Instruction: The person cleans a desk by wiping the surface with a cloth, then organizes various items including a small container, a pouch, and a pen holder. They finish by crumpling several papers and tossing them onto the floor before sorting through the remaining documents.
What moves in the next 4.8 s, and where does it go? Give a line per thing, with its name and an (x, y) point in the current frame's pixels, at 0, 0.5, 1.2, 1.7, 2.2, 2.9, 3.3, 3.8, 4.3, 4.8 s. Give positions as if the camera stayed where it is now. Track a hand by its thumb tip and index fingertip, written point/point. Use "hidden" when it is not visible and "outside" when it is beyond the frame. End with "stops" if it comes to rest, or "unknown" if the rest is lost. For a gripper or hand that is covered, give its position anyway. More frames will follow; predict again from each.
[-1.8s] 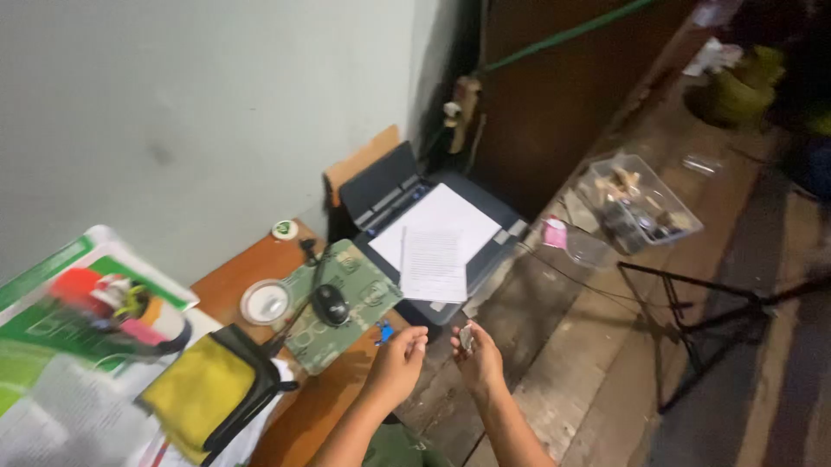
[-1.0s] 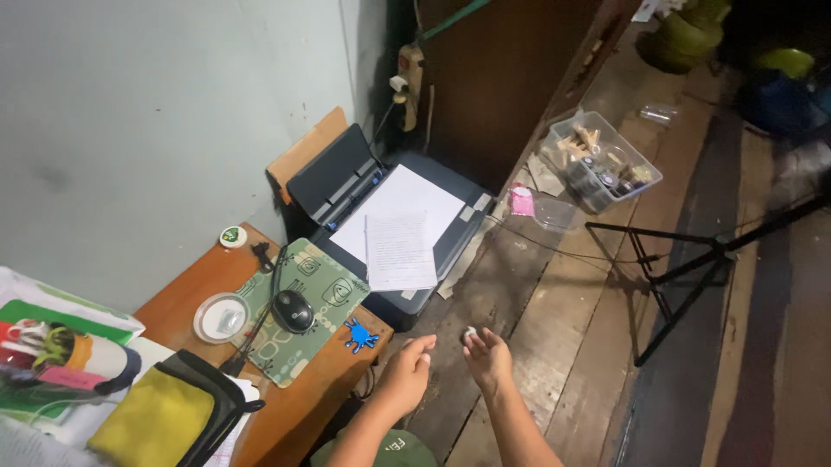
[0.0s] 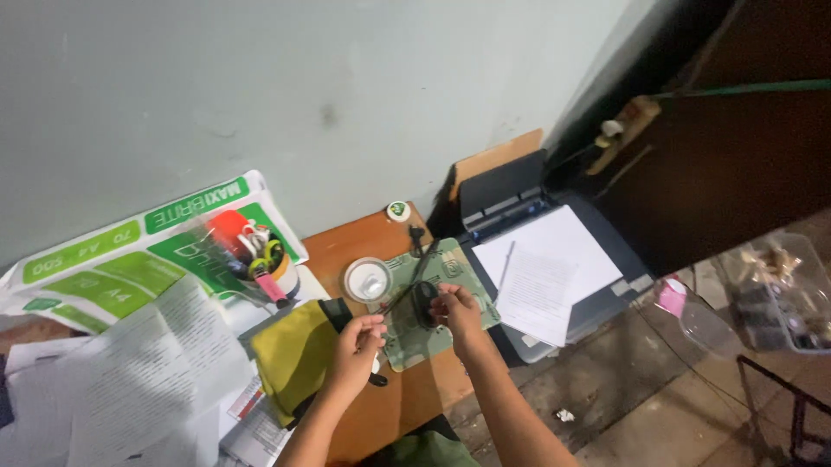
yellow and dark grey cloth: (299, 354) (299, 354) (299, 354) (299, 354) (309, 360) (289, 373) (290, 373) (299, 381) (314, 365) (324, 362)
left hand: (377, 331)/(380, 321) (356, 318)/(358, 309) (338, 326)/(338, 318) (313, 339)/(320, 332) (309, 356)/(302, 346) (299, 365)/(289, 353) (275, 369)/(260, 345) (285, 368)/(268, 347) (299, 360)/(288, 356) (266, 317)/(259, 314)
right hand: (445, 291)/(441, 288) (385, 306)/(395, 304) (384, 301)/(397, 300) (319, 330)/(319, 327) (312, 334)/(335, 289) (292, 369)/(281, 343) (297, 367)/(291, 350) (305, 351)/(288, 329) (320, 346)/(315, 337) (359, 297)/(354, 298)

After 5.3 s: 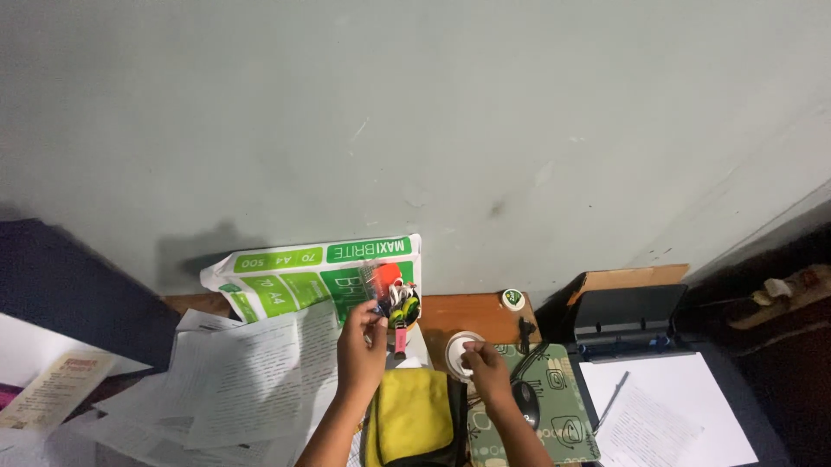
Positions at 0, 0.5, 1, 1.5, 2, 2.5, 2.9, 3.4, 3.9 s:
small black clip: (526, 332) (526, 332) (508, 337) (489, 343) (467, 349) (439, 376) (421, 389) (405, 367) hidden
left hand: (385, 321)/(375, 305) (389, 342)/(381, 349) (482, 353)/(475, 343) (480, 335)/(477, 324) (474, 361)/(468, 348) (439, 389)/(437, 386) (417, 408)/(417, 397) (396, 411)/(390, 404) (395, 435)/(375, 405)
right hand: (469, 350)/(466, 350) (500, 316)/(500, 316) (507, 311)/(516, 300) (513, 319)/(520, 294) (482, 339)/(484, 314) (439, 399)/(455, 365) (434, 394)/(438, 389) (460, 392)/(412, 384) (440, 373)/(416, 375)

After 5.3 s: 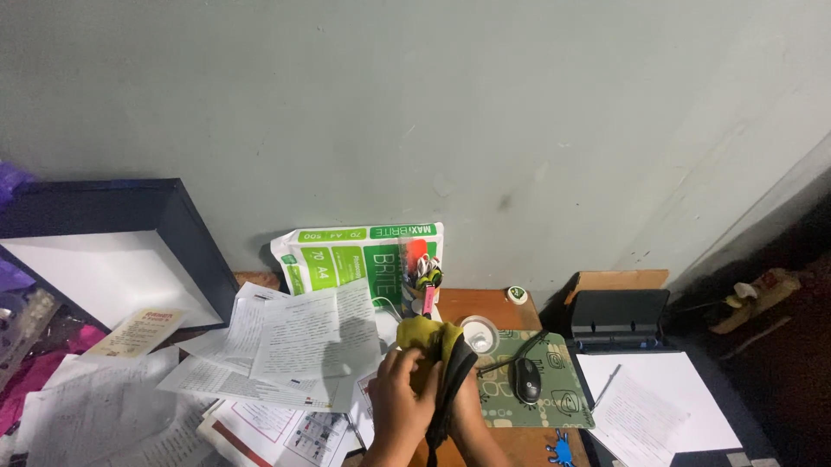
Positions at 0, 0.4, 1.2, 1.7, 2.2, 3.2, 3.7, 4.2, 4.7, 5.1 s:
yellow and dark grey cloth: (438, 361) (442, 362) (431, 370) (427, 384) (424, 360) stops
small black clip: hidden (411, 328) (383, 321) (412, 322) (428, 295) (423, 270) hidden hidden hidden hidden
left hand: (437, 366)/(422, 356) (418, 349)/(417, 350) (387, 331)/(397, 334) (407, 344)/(410, 333) (420, 312)/(419, 302) (417, 298)/(413, 279) (408, 302)/(403, 279) (414, 297)/(406, 276) (470, 292)/(471, 286) (491, 309)/(491, 300)
right hand: (447, 358)/(439, 354) (462, 353)/(440, 353) (454, 349)/(424, 351) (444, 332)/(438, 332) (442, 287)/(439, 277) (433, 273)/(431, 264) (425, 276)/(418, 267) (433, 269)/(430, 256) (481, 279)/(482, 277) (514, 312)/(521, 303)

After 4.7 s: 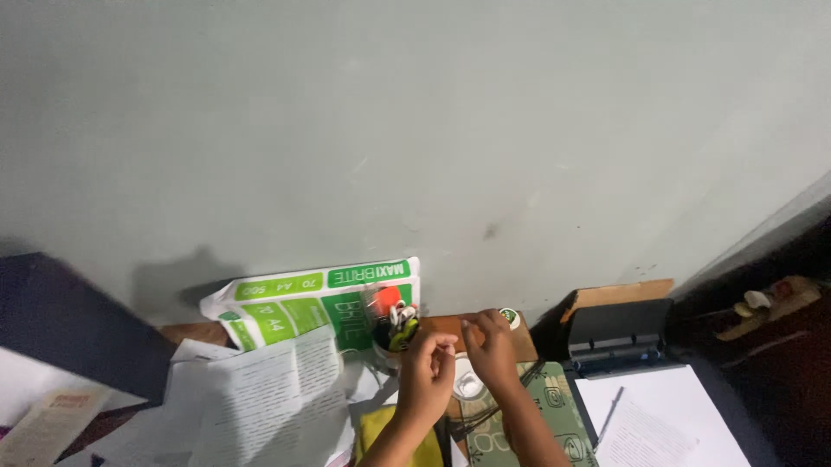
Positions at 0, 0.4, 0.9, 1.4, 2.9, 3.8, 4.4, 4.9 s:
yellow and dark grey cloth: (390, 438) (390, 438) hidden hidden (411, 459) outside outside outside
small white container with green label: (509, 318) (509, 318) (507, 317) (501, 319) outside outside outside outside
left hand: (451, 349)/(453, 341) (478, 354)/(478, 343) (485, 352)/(484, 340) (482, 357)/(482, 346) outside/(390, 440) outside/(411, 456) outside outside
right hand: (466, 323)/(466, 319) (504, 342)/(511, 330) (498, 334)/(524, 317) (495, 330)/(513, 321) (444, 442)/(467, 413) (450, 452)/(413, 449) (446, 464)/(430, 456) (456, 460)/(421, 463)

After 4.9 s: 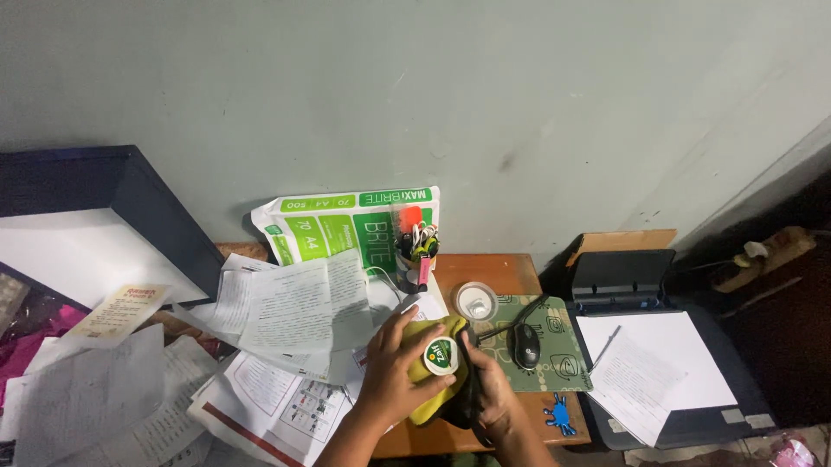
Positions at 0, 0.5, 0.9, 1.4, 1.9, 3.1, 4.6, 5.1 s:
yellow and dark grey cloth: (444, 377) (438, 380) (448, 369) (441, 375) (448, 338) (441, 379) stops
small white container with green label: (440, 355) (440, 349) (437, 355) (436, 344) (418, 334) hidden hidden hidden
left hand: (451, 380)/(441, 328) (448, 373)/(442, 321) (447, 381)/(439, 329) (442, 368)/(435, 315) (431, 352)/(409, 317) (420, 374)/(434, 319) (423, 369)/(435, 319) (425, 362)/(427, 324)
right hand: (465, 333)/(436, 339) (461, 332)/(441, 336) (461, 329)/(440, 330) (460, 332)/(439, 337) (474, 327)/(456, 323) (451, 345)/(444, 344) (452, 336)/(443, 335) (449, 341)/(441, 338)

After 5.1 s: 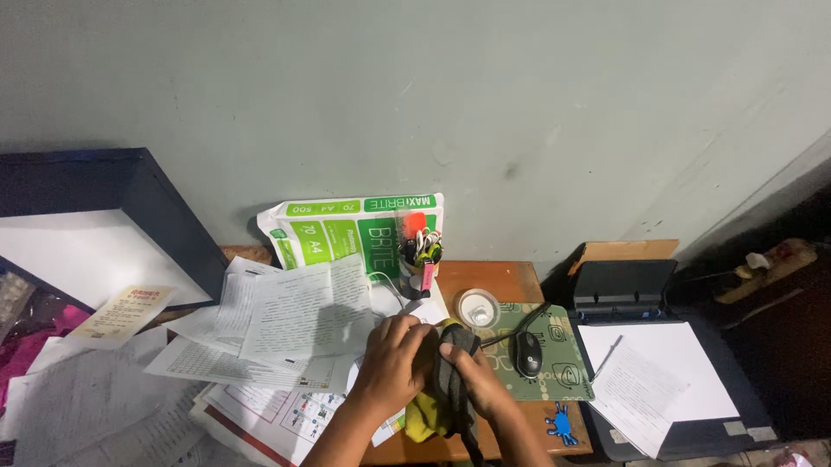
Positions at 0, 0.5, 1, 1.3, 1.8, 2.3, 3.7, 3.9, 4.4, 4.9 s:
left hand: (426, 365)/(428, 328) (421, 369)/(432, 325) (427, 380)/(436, 325) (420, 372)/(430, 324) (424, 376)/(435, 327) (427, 366)/(427, 327) (423, 370)/(435, 326) (426, 373)/(434, 319) (426, 369)/(433, 325) (420, 368)/(431, 309)

